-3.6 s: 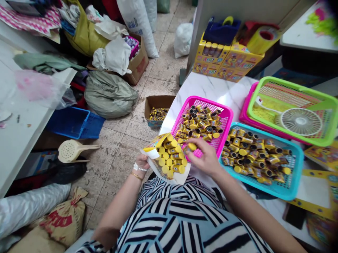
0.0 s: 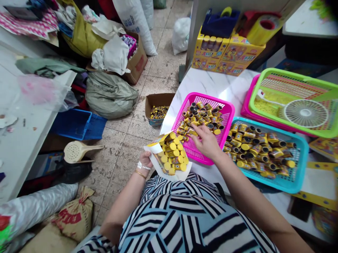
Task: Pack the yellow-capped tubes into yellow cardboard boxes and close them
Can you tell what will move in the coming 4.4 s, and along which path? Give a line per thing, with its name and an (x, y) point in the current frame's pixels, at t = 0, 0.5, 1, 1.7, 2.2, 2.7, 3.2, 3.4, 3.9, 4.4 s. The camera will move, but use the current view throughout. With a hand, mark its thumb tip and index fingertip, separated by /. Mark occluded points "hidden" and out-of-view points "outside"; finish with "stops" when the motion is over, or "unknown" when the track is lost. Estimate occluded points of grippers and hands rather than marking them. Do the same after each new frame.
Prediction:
yellow cardboard box with window: hidden (174, 157) (172, 155) (169, 153) (165, 151) (172, 134) (174, 137) stops
yellow-capped tube: hidden hidden (194, 140) (179, 156) hidden hidden hidden hidden hidden hidden
yellow-capped tube: hidden hidden hidden (196, 137) (196, 137) (197, 136) (188, 139) (175, 146) hidden hidden
right hand: (191, 137)/(190, 127) (187, 136)/(186, 133) (195, 143)/(193, 137) (178, 168)/(171, 158) (198, 140)/(196, 139) (203, 136)/(208, 132) (190, 144)/(187, 135) (177, 149)/(172, 140) (196, 143)/(194, 141) (178, 143)/(175, 134)

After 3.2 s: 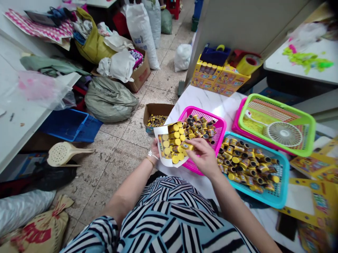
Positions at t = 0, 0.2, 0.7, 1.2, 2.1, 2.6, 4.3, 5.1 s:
yellow cardboard box with window: (172, 144) (171, 144) (174, 145) (171, 145) (174, 146) (174, 146) (170, 159) (173, 178)
yellow-capped tube: (187, 146) (174, 152) hidden hidden hidden hidden hidden hidden
yellow-capped tube: hidden hidden hidden hidden (198, 137) (193, 144) hidden hidden
left hand: (157, 138)/(168, 136) (157, 139)/(169, 136) (158, 139)/(171, 136) (159, 140)/(170, 138) (159, 141)/(171, 139) (159, 139)/(171, 138) (161, 147)/(174, 148) (165, 178)/(172, 175)
right hand: (188, 151)/(186, 142) (176, 155)/(171, 146) (192, 152)/(190, 151) (177, 150)/(175, 141) (194, 142)/(198, 138) (194, 148)/(194, 147) (192, 147)/(193, 140) (159, 164)/(158, 156)

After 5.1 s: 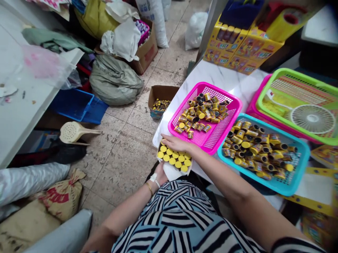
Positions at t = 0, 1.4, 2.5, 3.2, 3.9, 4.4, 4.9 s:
yellow cardboard box with window: (175, 157) (175, 154) (204, 173) (207, 175) (210, 172) (210, 169) (210, 168)
left hand: (167, 157)/(174, 155) (165, 139)/(168, 135) (199, 157)/(200, 152) (206, 169)/(208, 159) (199, 158)/(207, 156) (203, 159)/(207, 156) (194, 163)/(197, 156)
right hand: (161, 141)/(161, 135) (193, 157)/(192, 156) (223, 174)/(225, 167) (221, 173)/(223, 164) (221, 175)/(218, 168) (224, 173)/(221, 165) (231, 189)/(226, 166)

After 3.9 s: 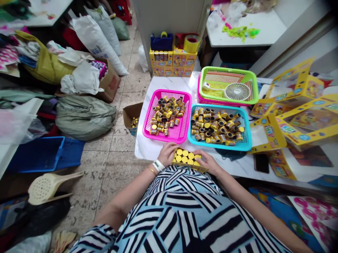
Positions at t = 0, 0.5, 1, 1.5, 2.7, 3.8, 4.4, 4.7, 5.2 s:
left hand: (174, 152)/(179, 148) (177, 152)/(181, 148) (171, 157)/(172, 151) (176, 160)/(177, 156) (186, 160)/(182, 147) (188, 157)/(185, 146) (190, 158)/(187, 149) (190, 158)/(187, 149) (189, 154)/(184, 153)
right hand: (197, 158)/(193, 154) (198, 155)/(196, 150) (205, 165)/(198, 149) (206, 169)/(198, 150) (196, 163)/(198, 148) (197, 161)/(199, 149) (196, 163)/(200, 150) (196, 163)/(200, 151) (196, 166)/(202, 154)

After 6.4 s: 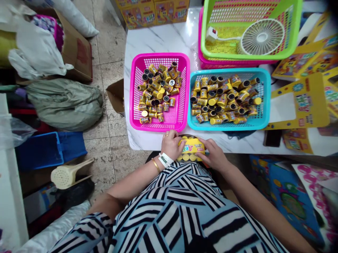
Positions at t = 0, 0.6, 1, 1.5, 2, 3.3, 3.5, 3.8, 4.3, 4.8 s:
left hand: (185, 141)/(183, 141) (186, 138)/(184, 139) (171, 150)/(168, 141) (174, 146)/(173, 137) (191, 148)/(180, 140) (172, 141)/(169, 135) (179, 146)/(172, 134) (180, 149)/(175, 134) (182, 147)/(177, 135) (183, 145)/(179, 136)
right hand: (197, 154)/(198, 139) (197, 152)/(197, 137) (198, 150)/(197, 138) (198, 150)/(197, 138) (199, 149)/(196, 138) (199, 146)/(197, 136) stops

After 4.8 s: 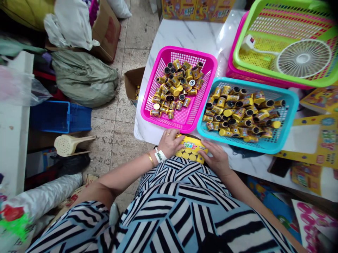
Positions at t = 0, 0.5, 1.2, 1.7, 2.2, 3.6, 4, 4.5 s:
yellow cardboard box with window: (191, 149) (188, 149) (186, 150) (187, 154) (188, 153) hidden (169, 69) (171, 14)
left hand: (186, 147)/(184, 137) (188, 145)/(185, 139) (180, 143)/(178, 136) (182, 144)/(179, 142) (177, 139)/(177, 138) (131, 104)/(136, 108) (135, 103)/(141, 110) (135, 103)/(140, 110)
right hand: (201, 152)/(201, 142) (192, 147)/(192, 143) (195, 146)/(193, 144) (194, 147)/(194, 143) (198, 143)/(196, 145) unknown

